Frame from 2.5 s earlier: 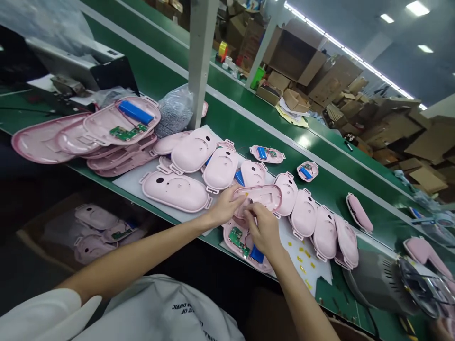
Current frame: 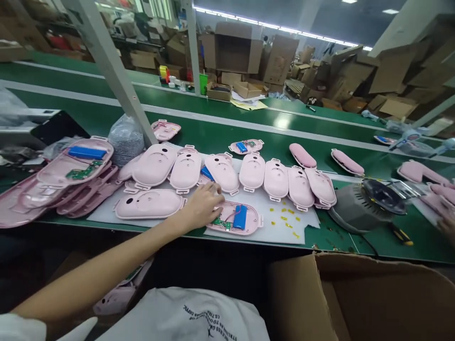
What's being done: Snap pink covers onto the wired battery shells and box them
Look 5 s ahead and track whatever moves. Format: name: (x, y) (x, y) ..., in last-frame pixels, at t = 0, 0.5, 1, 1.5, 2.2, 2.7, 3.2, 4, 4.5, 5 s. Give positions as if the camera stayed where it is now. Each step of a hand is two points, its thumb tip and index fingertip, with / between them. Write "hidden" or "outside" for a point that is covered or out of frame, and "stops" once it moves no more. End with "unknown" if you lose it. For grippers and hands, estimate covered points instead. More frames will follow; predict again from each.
pink oval cover with wires: hidden hidden (425, 339) (220, 202) (222, 196) (229, 196) (235, 196) (216, 199) (220, 196) (223, 193)
pink shell with battery and circuit board: (233, 218) (232, 214) (229, 209) (228, 218) stops
left hand: (224, 209)/(224, 204) (228, 202)/(227, 204) (218, 196)/(221, 195) (206, 201)/(210, 200) (219, 194)/(215, 186) unknown

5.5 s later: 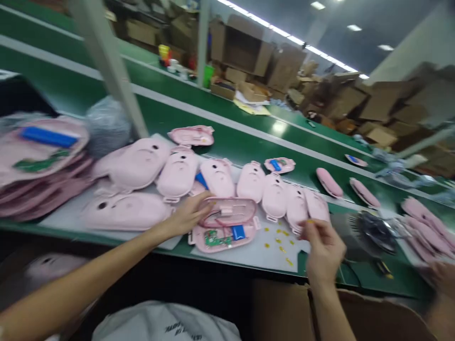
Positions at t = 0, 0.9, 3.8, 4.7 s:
pink oval cover with wires: (227, 211) (206, 212) (289, 169) (289, 169)
pink oval cover with wires: hidden hidden outside (225, 209)
pink shell with battery and circuit board: (223, 235) (223, 235) (213, 237) (207, 236)
left hand: (211, 206)/(213, 201) (198, 223)/(205, 206) (206, 220)/(197, 214) (200, 209)/(200, 204)
right hand: (301, 220)/(301, 218) (211, 218)/(229, 227) outside (242, 214)/(253, 203)

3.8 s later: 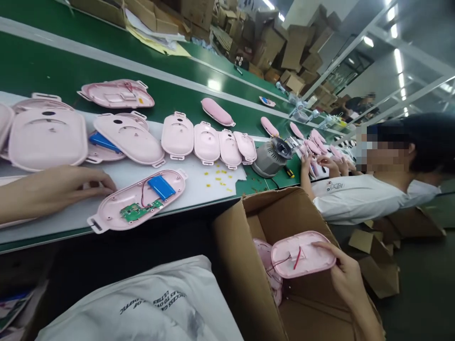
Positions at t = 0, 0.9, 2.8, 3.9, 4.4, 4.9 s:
pink oval cover with wires: (302, 254) (142, 168) (123, 170) (127, 181) hidden hidden
pink shell with battery and circuit board: (139, 201) (128, 201) stops
left hand: (119, 186)/(112, 188) (98, 174)/(99, 170) (104, 176)/(105, 165) (92, 190)/(97, 171) unknown
right hand: (328, 262)/(314, 245) (163, 166)/(177, 155) (225, 151)/(226, 153) (118, 171)/(130, 162) (259, 144)/(254, 149) (252, 138)/(252, 142)

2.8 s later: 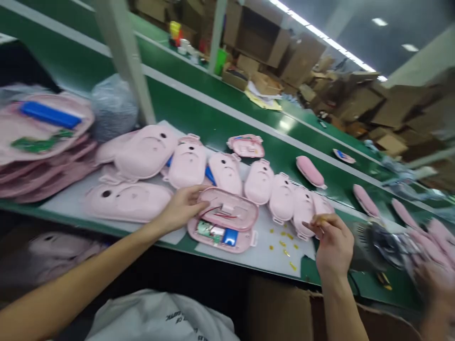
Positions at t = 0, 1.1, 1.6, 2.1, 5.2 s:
pink oval cover with wires: (227, 208) (237, 204) hidden hidden (246, 138)
left hand: (209, 204)/(210, 190) (198, 211)/(206, 196) unknown
right hand: (318, 219)/(318, 221) (216, 199)/(227, 195) (360, 222)/(346, 222) (349, 209)/(347, 213) outside

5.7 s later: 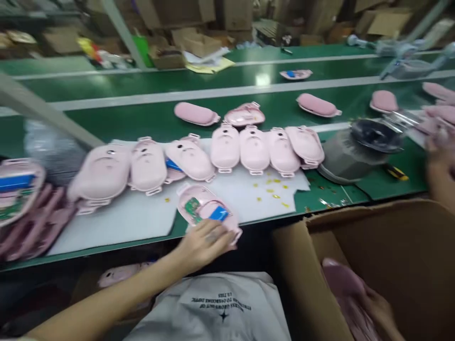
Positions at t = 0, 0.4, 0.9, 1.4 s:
pink oval cover with wires: (302, 248) (270, 227) (220, 195) (205, 190)
left hand: (229, 245)/(232, 234) (201, 210)/(200, 208) (172, 205)/(179, 203) (182, 199)/(188, 199)

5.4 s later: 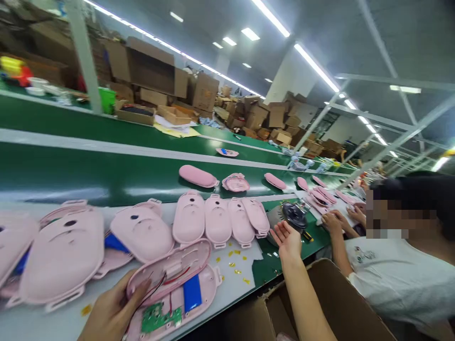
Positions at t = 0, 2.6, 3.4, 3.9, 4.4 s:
pink oval cover with wires: (171, 270) (175, 274) (170, 272) (168, 282) (160, 274)
left hand: (156, 277)/(154, 278) (160, 270)/(158, 256) (156, 277)/(163, 266) (156, 282)/(164, 268) (138, 282)/(152, 272)
right hand: (286, 224)/(286, 225) (304, 229)/(303, 230) (162, 288)/(162, 292) (171, 261)/(177, 265) (156, 295)/(157, 303)

